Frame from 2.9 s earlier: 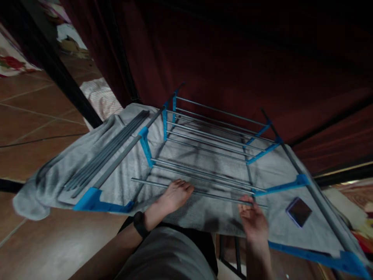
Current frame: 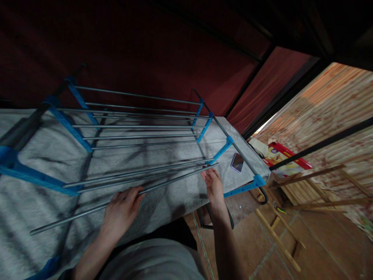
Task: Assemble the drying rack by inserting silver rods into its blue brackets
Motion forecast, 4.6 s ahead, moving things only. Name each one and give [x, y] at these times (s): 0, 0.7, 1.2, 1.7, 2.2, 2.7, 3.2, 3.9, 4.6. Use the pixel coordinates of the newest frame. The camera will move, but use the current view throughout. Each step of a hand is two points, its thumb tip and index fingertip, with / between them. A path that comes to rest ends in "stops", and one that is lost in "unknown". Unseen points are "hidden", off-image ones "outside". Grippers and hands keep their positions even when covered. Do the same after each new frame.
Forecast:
silver metal rod: [146, 191] [145, 193] [149, 194] [170, 185] [146, 195] [120, 141] [162, 183] [143, 194] [152, 192]
left hand: [141, 196]/[142, 191] [145, 196]/[145, 192] [151, 196]/[151, 193] [158, 207]/[160, 206] [165, 195]/[169, 189] [143, 168]/[152, 164] [167, 185]/[170, 178] [157, 191]/[163, 186] [149, 195]/[152, 193]
right hand: [209, 171]/[209, 169] [205, 170]/[206, 173] [177, 185]/[178, 183] [182, 184]/[184, 184] [184, 184]/[185, 182] [173, 193]/[169, 192] [182, 186]/[180, 182] [183, 180]/[182, 180] [192, 177]/[193, 177]

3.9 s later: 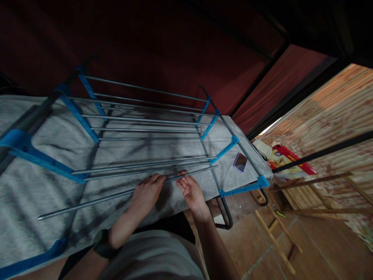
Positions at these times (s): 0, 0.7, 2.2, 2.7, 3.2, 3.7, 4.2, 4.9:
silver metal rod: [146, 187] [154, 185] [163, 184] [162, 182] [146, 185] [152, 182] [153, 183] [155, 188]
left hand: [159, 184]/[165, 180] [152, 188]/[154, 186] [152, 190]/[158, 186] [152, 189]/[160, 184] [149, 187]/[155, 183] [147, 189]/[152, 182] [146, 190]/[153, 183] [156, 190]/[159, 186]
right hand: [185, 175]/[185, 176] [195, 174]/[195, 173] [193, 177]/[194, 177] [193, 177]/[193, 176] [191, 174]/[192, 174] [203, 163]/[203, 162] [216, 162]/[215, 161] [209, 165]/[209, 166]

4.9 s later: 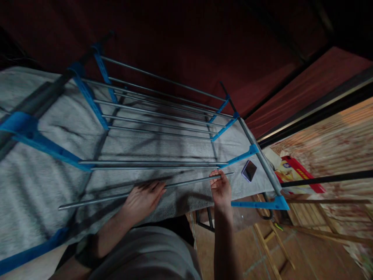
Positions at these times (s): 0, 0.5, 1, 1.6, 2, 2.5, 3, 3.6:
silver metal rod: [162, 187] [192, 177] [244, 159] [168, 178] [169, 186] [168, 183] [154, 178] [155, 180]
left hand: [164, 191]/[166, 186] [168, 190]/[172, 180] [162, 192]/[169, 185] [172, 212]/[185, 208] [164, 193]/[172, 183] [157, 191]/[164, 183] [153, 184]/[159, 177] [153, 185]/[159, 177]
right hand: [221, 172]/[221, 172] [185, 180]/[183, 177] [221, 168]/[221, 159] [182, 182]/[175, 174] [176, 188]/[171, 188] [182, 187]/[177, 181] [207, 176]/[208, 166] [232, 170]/[229, 168]

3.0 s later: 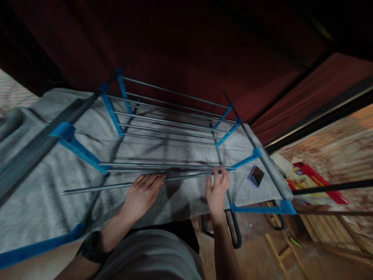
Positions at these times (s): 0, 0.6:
right hand: [211, 179]/[212, 169] [236, 173]/[233, 172]

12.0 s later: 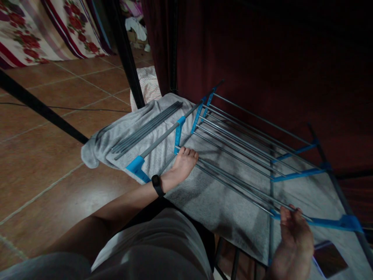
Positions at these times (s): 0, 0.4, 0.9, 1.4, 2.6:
silver metal rod: [233, 179] [233, 177] [233, 173] [233, 166] [236, 171]
left hand: [193, 157]/[196, 160] [192, 155]/[197, 158] [196, 152]/[198, 153] [202, 147]/[204, 144] [200, 148]/[205, 149]

